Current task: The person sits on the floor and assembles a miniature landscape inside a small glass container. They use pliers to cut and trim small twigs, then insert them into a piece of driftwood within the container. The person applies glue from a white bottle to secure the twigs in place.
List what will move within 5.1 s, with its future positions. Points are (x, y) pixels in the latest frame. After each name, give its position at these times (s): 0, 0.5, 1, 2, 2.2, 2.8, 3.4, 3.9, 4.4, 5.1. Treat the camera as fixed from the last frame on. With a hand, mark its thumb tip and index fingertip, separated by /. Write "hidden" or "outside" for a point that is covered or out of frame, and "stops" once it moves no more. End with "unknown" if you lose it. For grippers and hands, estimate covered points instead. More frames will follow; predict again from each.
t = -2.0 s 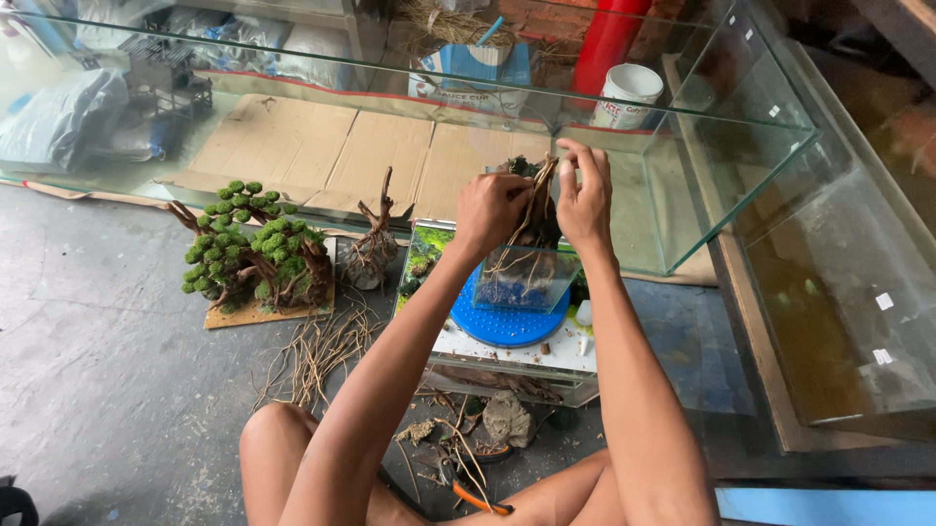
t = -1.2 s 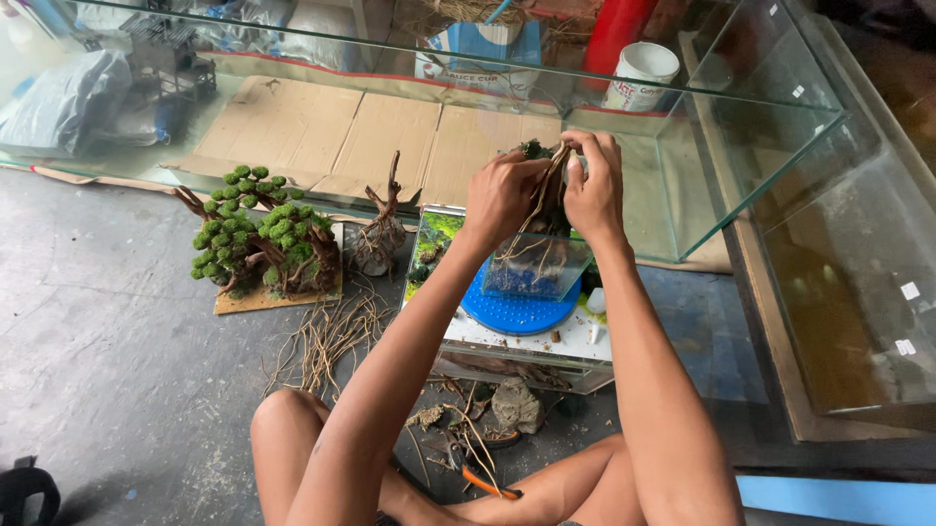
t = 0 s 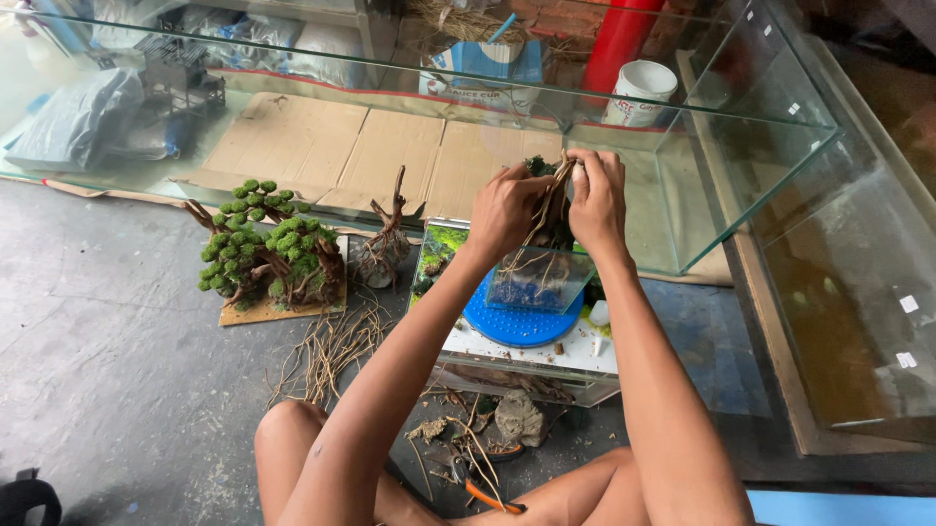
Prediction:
thin tan twig: (548, 191) (545, 178) (519, 182) (528, 169) (532, 170) (521, 163) (521, 171) (525, 162) (520, 170) (511, 166)
left hand: (537, 190)/(558, 182) (564, 157)/(561, 143) (522, 157)/(524, 140) (537, 152)/(541, 146) (537, 159)/(542, 152) (519, 152)/(523, 147) (520, 157)/(526, 146) (522, 184)/(528, 159) (516, 186)/(519, 186) (506, 184)/(517, 173)
right hand: (579, 169)/(568, 157) (579, 184)/(560, 160) (577, 177)/(569, 141) stops

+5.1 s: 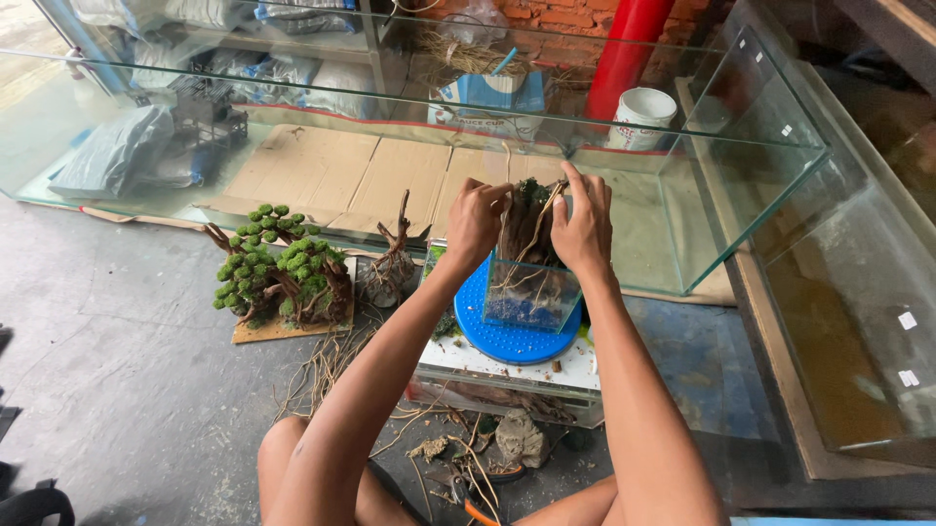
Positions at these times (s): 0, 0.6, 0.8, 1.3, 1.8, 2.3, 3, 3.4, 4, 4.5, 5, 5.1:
left hand: (501, 204)/(512, 193) (511, 190)/(509, 172) (507, 184)/(509, 162) (505, 191)/(512, 181) (507, 197)/(507, 192) (509, 200)/(508, 202) (503, 203)/(507, 207) (504, 207)/(506, 206) (493, 202)/(504, 194) (504, 214)/(508, 197) stops

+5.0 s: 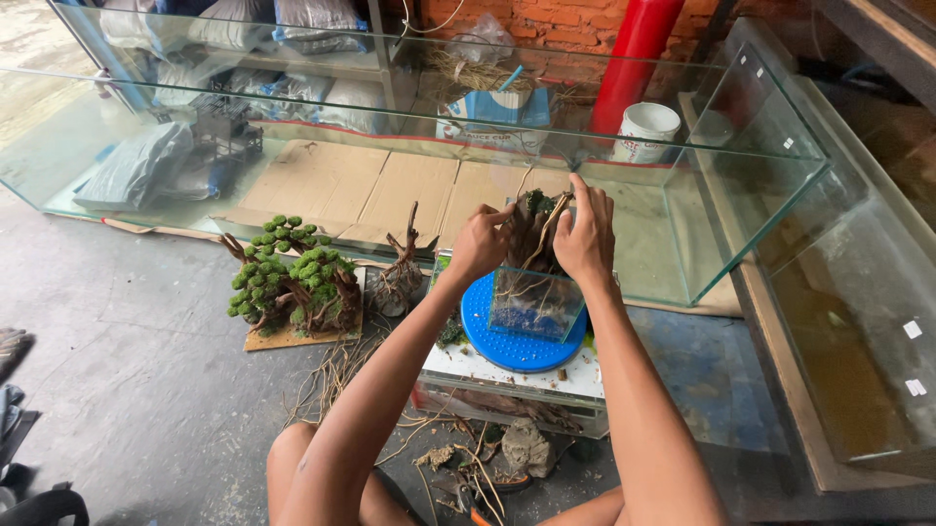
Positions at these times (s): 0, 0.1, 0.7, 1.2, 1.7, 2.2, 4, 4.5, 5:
orange-handled cutting pliers: (480, 516) (480, 516) (480, 516) (480, 516) (480, 516) (480, 516) (480, 516) (480, 516) (484, 496)
thin tan twig: (516, 197) (516, 199) (519, 199) (516, 200) (516, 201) (513, 201) (529, 170) (482, 293) (437, 408)
left hand: (508, 227)/(514, 209) (508, 227)/(515, 210) (509, 229)/(518, 214) (507, 232)/(517, 214) (507, 230)/(516, 213) (506, 232)/(515, 215) (528, 188)/(531, 186) unknown
right hand: (570, 214)/(573, 175) (570, 215)/(573, 176) (571, 216)/(575, 177) (572, 218)/(574, 178) (570, 218)/(569, 178) (570, 220)/(567, 180) (594, 236)/(610, 196) (482, 415)/(476, 399) (486, 502)/(491, 496)

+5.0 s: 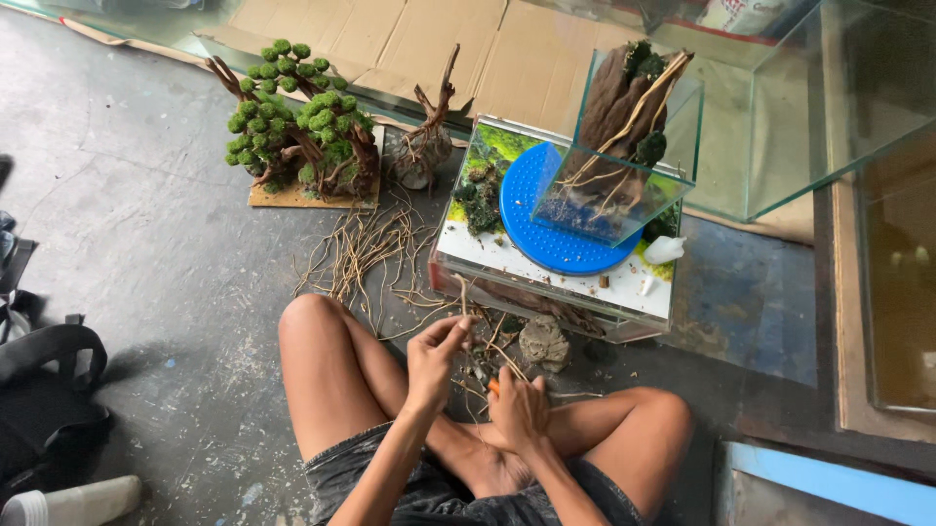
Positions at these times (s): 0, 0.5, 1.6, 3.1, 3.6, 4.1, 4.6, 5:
orange-handled cutting pliers: (494, 384) (549, 330) (564, 340) (556, 345) (548, 355) (547, 360) (552, 345) (555, 342)
thin tan twig: (465, 304) (542, 271) (552, 297) (538, 305) (535, 311) (531, 304) stops
left hand: (469, 320)/(477, 316) (529, 294)/(533, 299) (536, 311)/(530, 325) (537, 317)/(536, 323) (532, 309)/(525, 330) (529, 308)/(521, 329) (529, 306)/(522, 326) (530, 306)/(524, 322)
right hand: (496, 389)/(501, 385) (548, 359)/(527, 342) (551, 359)/(557, 343) (545, 360)/(549, 331) (545, 376)/(544, 338) (539, 381)/(544, 339) (541, 369)/(535, 342) (545, 366)/(537, 345)

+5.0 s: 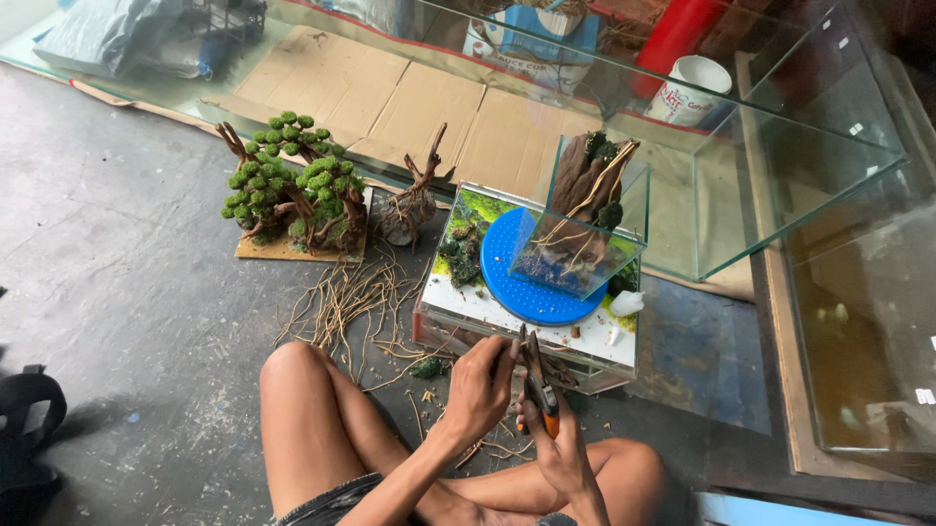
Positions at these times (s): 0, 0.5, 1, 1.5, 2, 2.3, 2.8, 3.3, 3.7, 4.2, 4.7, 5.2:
orange-handled cutting pliers: (537, 384) (540, 387) (542, 390) (540, 394) (527, 401) (472, 435) (459, 441) stops
thin tan twig: (516, 345) (516, 342) (516, 347) (530, 349) (516, 347) (537, 291) (691, 70) (617, 121) (587, 162) (569, 160) stops
left hand: (516, 348)/(510, 363) (513, 350)/(508, 367) (513, 352)/(504, 372) (511, 352)/(503, 373) (516, 338)/(514, 364) (536, 294)/(540, 306) outside (644, 83)/(637, 83) (596, 136)/(601, 133) (554, 148)/(572, 151) (561, 149)/(560, 168) (570, 150)/(575, 141)
right hand: (529, 406)/(521, 388) (530, 405)/(523, 410) (520, 415)/(523, 389) (507, 428)/(530, 426) (519, 419)/(511, 398) (459, 447)/(471, 412) (444, 457)/(464, 414) (442, 456)/(461, 413) (438, 453)/(460, 412) (464, 419)/(460, 413) stops

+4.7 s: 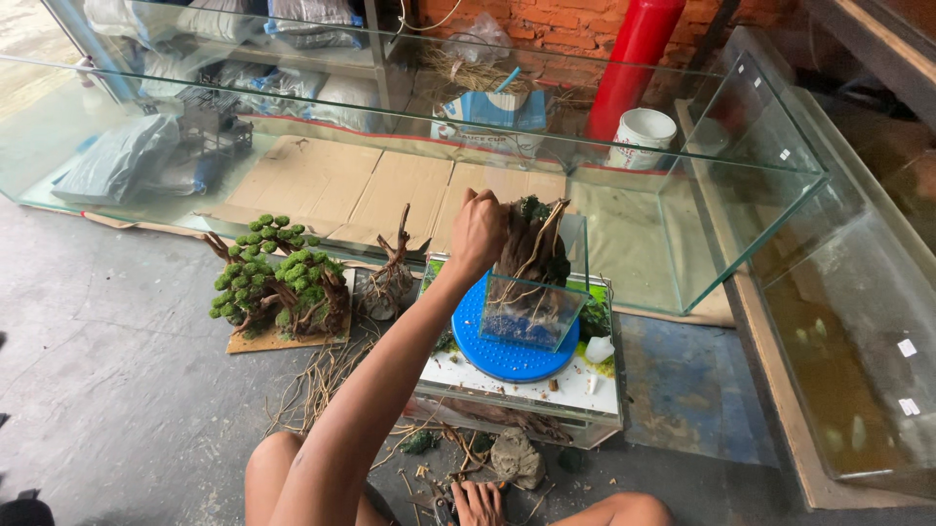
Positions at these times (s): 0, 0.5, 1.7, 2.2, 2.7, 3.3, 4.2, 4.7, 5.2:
orange-handled cutting pliers: (443, 513) (443, 513) (443, 513) (443, 513) (443, 513) (443, 513) (470, 474) (519, 371) (517, 371)
thin tan twig: (506, 228) (506, 227) (505, 225) (514, 224) (508, 219) (508, 223) (474, 204) (494, 324) (475, 347)
left hand: (497, 215)/(499, 232) (505, 215)/(509, 206) (505, 213)/(505, 211) (519, 208)/(520, 201) (512, 205)/(511, 195) (494, 223)/(513, 206) (477, 228)/(476, 207) (492, 334)/(499, 321) (470, 365)/(480, 346)
right hand: (454, 492)/(453, 485) (454, 491)/(452, 485) (457, 491)/(453, 485) outside/(453, 485) (458, 495)/(453, 486) (439, 513)/(453, 485) (470, 493)/(477, 460) (514, 379)/(530, 345) (541, 396)/(535, 346)

